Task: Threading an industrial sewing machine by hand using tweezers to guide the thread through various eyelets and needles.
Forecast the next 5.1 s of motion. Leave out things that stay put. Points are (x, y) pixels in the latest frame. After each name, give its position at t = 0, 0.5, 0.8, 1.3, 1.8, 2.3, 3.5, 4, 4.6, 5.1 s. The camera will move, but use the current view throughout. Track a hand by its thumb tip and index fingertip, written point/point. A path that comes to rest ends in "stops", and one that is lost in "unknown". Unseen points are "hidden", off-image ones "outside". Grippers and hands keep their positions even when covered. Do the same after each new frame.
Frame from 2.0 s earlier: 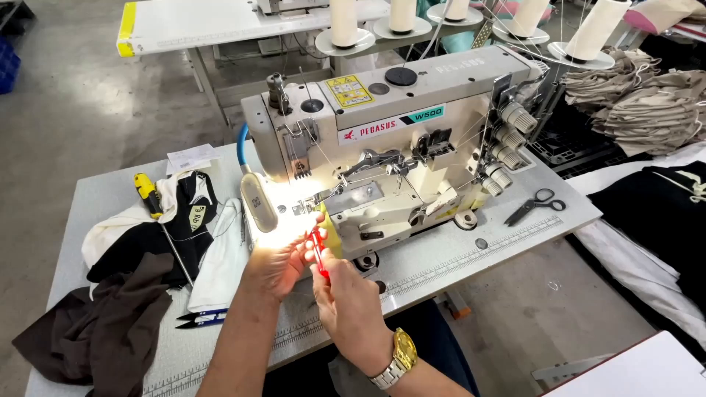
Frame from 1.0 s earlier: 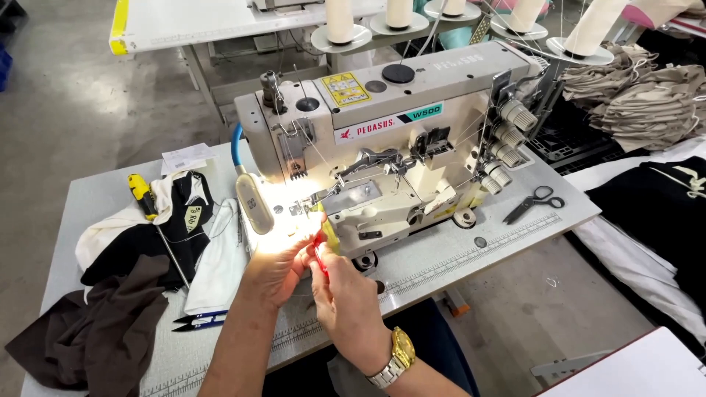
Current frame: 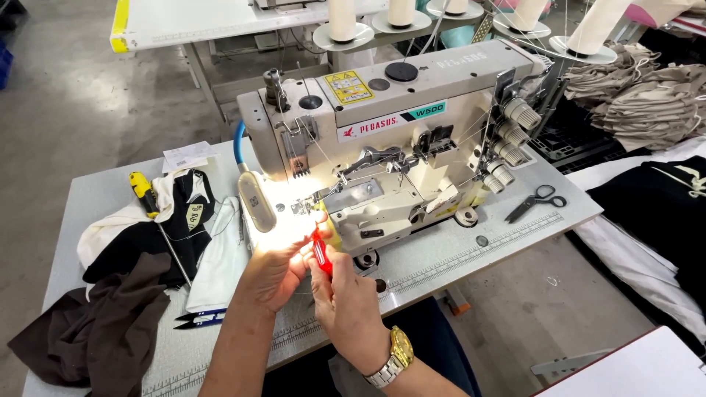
small red-handled screwdriver: (319, 250) (320, 251) (318, 247) (316, 239) (384, 241) (430, 242) (449, 228) stops
white sewing thread: hidden hidden hidden hidden hidden (315, 243) (323, 257) (330, 228) (336, 263) (332, 267)
left hand: (313, 236)/(313, 213) (312, 242)/(306, 216) (287, 210)/(278, 220) (298, 210)/(286, 209) (293, 215)/(286, 216) (301, 225)/(299, 220) (325, 288)/(335, 290) (330, 303)/(333, 296) (306, 212)/(297, 209) (303, 208)/(293, 205)
right hand: (312, 271)/(325, 256) (315, 266)/(323, 268) (316, 257)/(320, 222) (321, 252)/(317, 256) (332, 271)/(336, 285) (437, 246)/(425, 238) (398, 237)/(410, 211) (327, 247)/(329, 257) (341, 295)/(332, 301) (337, 304)/(326, 305)

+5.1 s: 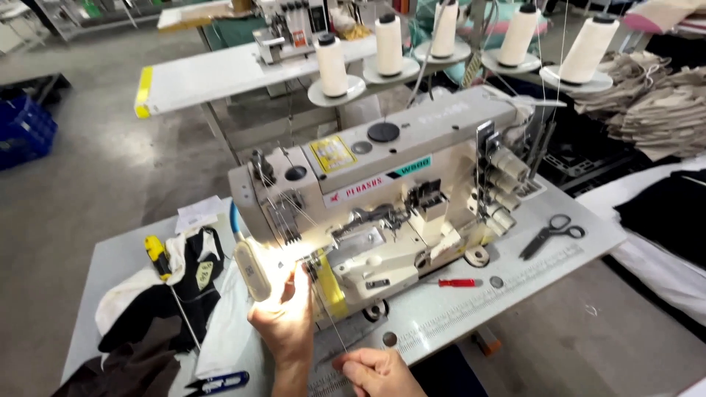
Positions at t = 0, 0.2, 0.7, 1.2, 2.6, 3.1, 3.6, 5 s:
white sewing thread: (333, 326) (332, 325) (336, 323) (337, 324) (348, 298) (352, 299) (354, 295) hidden
left hand: (300, 268)/(290, 266) (298, 268)/(292, 266) (294, 273)/(290, 279) (293, 279)/(283, 266) (247, 337)/(258, 332) (214, 360)/(215, 371) outside (348, 356)/(345, 354)
right hand: (342, 366)/(330, 366) (343, 364)/(332, 363) (350, 364)/(336, 365) (354, 365)/(339, 367) (481, 392)/outside outside outside (362, 376)/(347, 381)

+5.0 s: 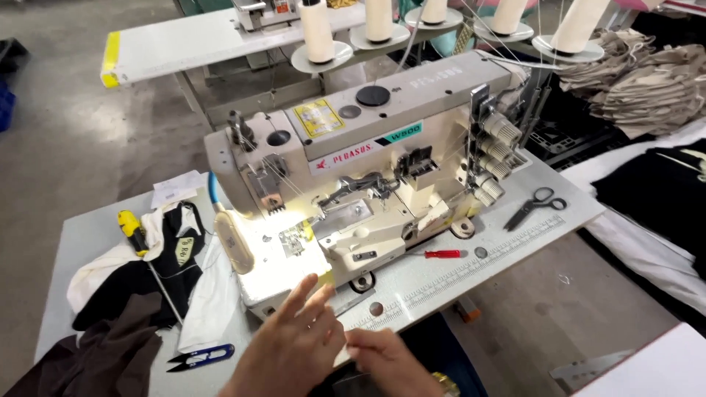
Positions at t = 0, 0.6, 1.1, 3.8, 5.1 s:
small red-handled screwdriver: (438, 254) (429, 252) (436, 252) (512, 174) hidden
curved metal tweezers: (353, 303) (353, 303) (353, 303) (353, 303) outside
left hand: (336, 328)/(333, 326) (305, 323)/(306, 318) (305, 333)/(303, 335) (304, 315)/(299, 315) (299, 308)/(280, 324)
right hand: (350, 347)/(334, 352) (440, 258)/(428, 248) (385, 296)/(358, 295) (505, 160)/(507, 161) outside

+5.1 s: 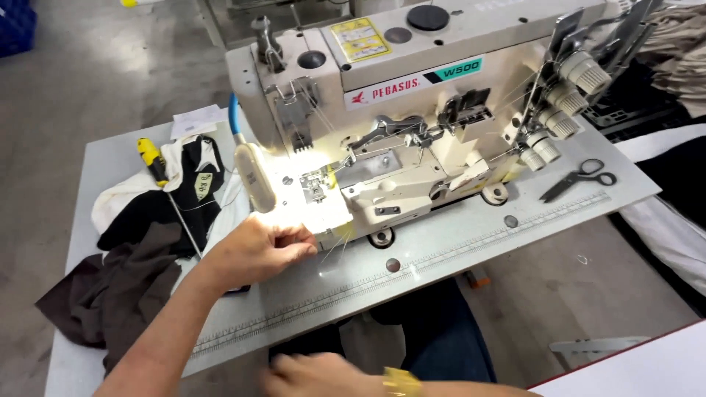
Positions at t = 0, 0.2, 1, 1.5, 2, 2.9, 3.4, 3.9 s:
curved metal tweezers: (224, 348) (197, 365) (350, 259) (354, 232) (401, 267) (356, 204) (353, 187) (354, 181)
blue thread snips: (235, 290) (253, 286) (329, 269) (334, 254) (393, 247) (406, 246) stops
white sewing thread: (330, 248) (331, 244) (319, 231) (312, 231) (307, 208) (311, 198) (307, 198) (296, 183)
left hand: (313, 251)/(293, 264) (312, 251)/(293, 263) (302, 231)/(293, 239) (299, 234)/(302, 231) (302, 217)/(299, 206) (306, 215)/(309, 199) (306, 221)/(311, 219) (229, 188)/(231, 175)
right hand: (278, 387)/(274, 371) (211, 322)/(201, 303) (331, 252)/(314, 277) (332, 228)/(326, 256) (423, 255)/(400, 232) (321, 203)/(345, 232) (314, 192)/(316, 203) (323, 192)/(320, 199)

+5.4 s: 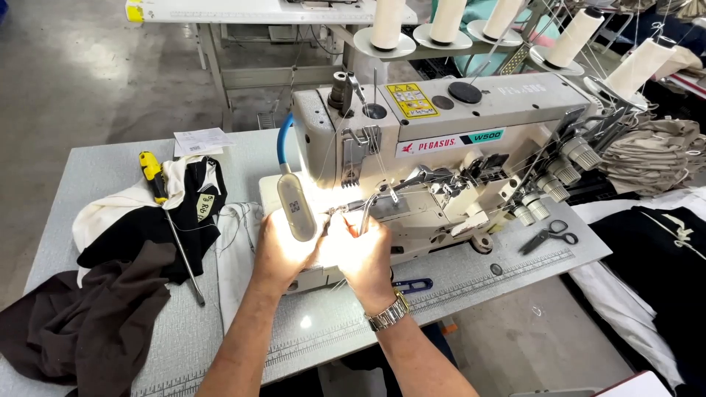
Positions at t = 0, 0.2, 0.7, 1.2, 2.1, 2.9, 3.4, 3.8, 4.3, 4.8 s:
curved metal tweezers: (366, 217) (373, 216) (380, 210) (381, 210) (376, 212) stops
left hand: (323, 225)/(320, 216) (327, 224)/(323, 213) (333, 224)/(326, 212) (331, 224)/(321, 216) (330, 225)/(321, 213) (332, 227)/(325, 210) (332, 224)/(324, 206) (329, 226)/(321, 211) (315, 230)/(316, 217) (307, 233)/(309, 221)

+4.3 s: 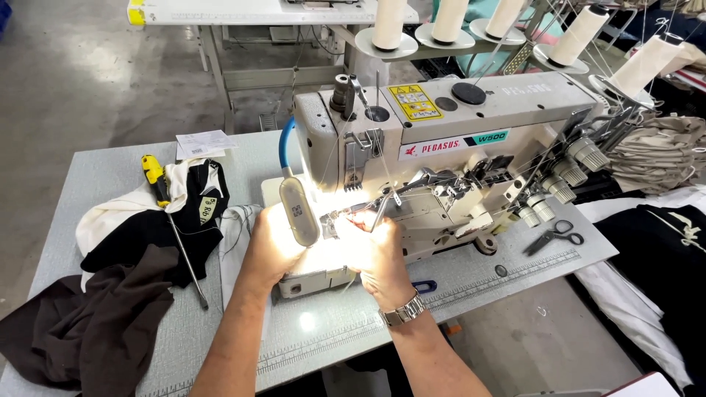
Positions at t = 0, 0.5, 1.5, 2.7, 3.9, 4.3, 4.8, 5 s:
curved metal tweezers: (381, 215) (383, 218) (402, 280) (379, 243) (372, 248) (372, 246) (368, 246) (366, 247)
white sewing thread: (330, 223) (334, 224) (360, 270) (341, 237) (342, 223) stops
left hand: (318, 232)/(319, 219) (309, 235)/(312, 223) (344, 225)/(337, 224) (335, 231)/(334, 233) (346, 228)/(338, 223) (342, 230)/(334, 223) stops
right hand: (341, 221)/(337, 226) (347, 221)/(338, 228) (364, 263)/(363, 278) (351, 241)/(348, 253) (344, 232)/(344, 226) (341, 225)/(340, 219) (338, 230)/(337, 224) (337, 230)/(336, 224)

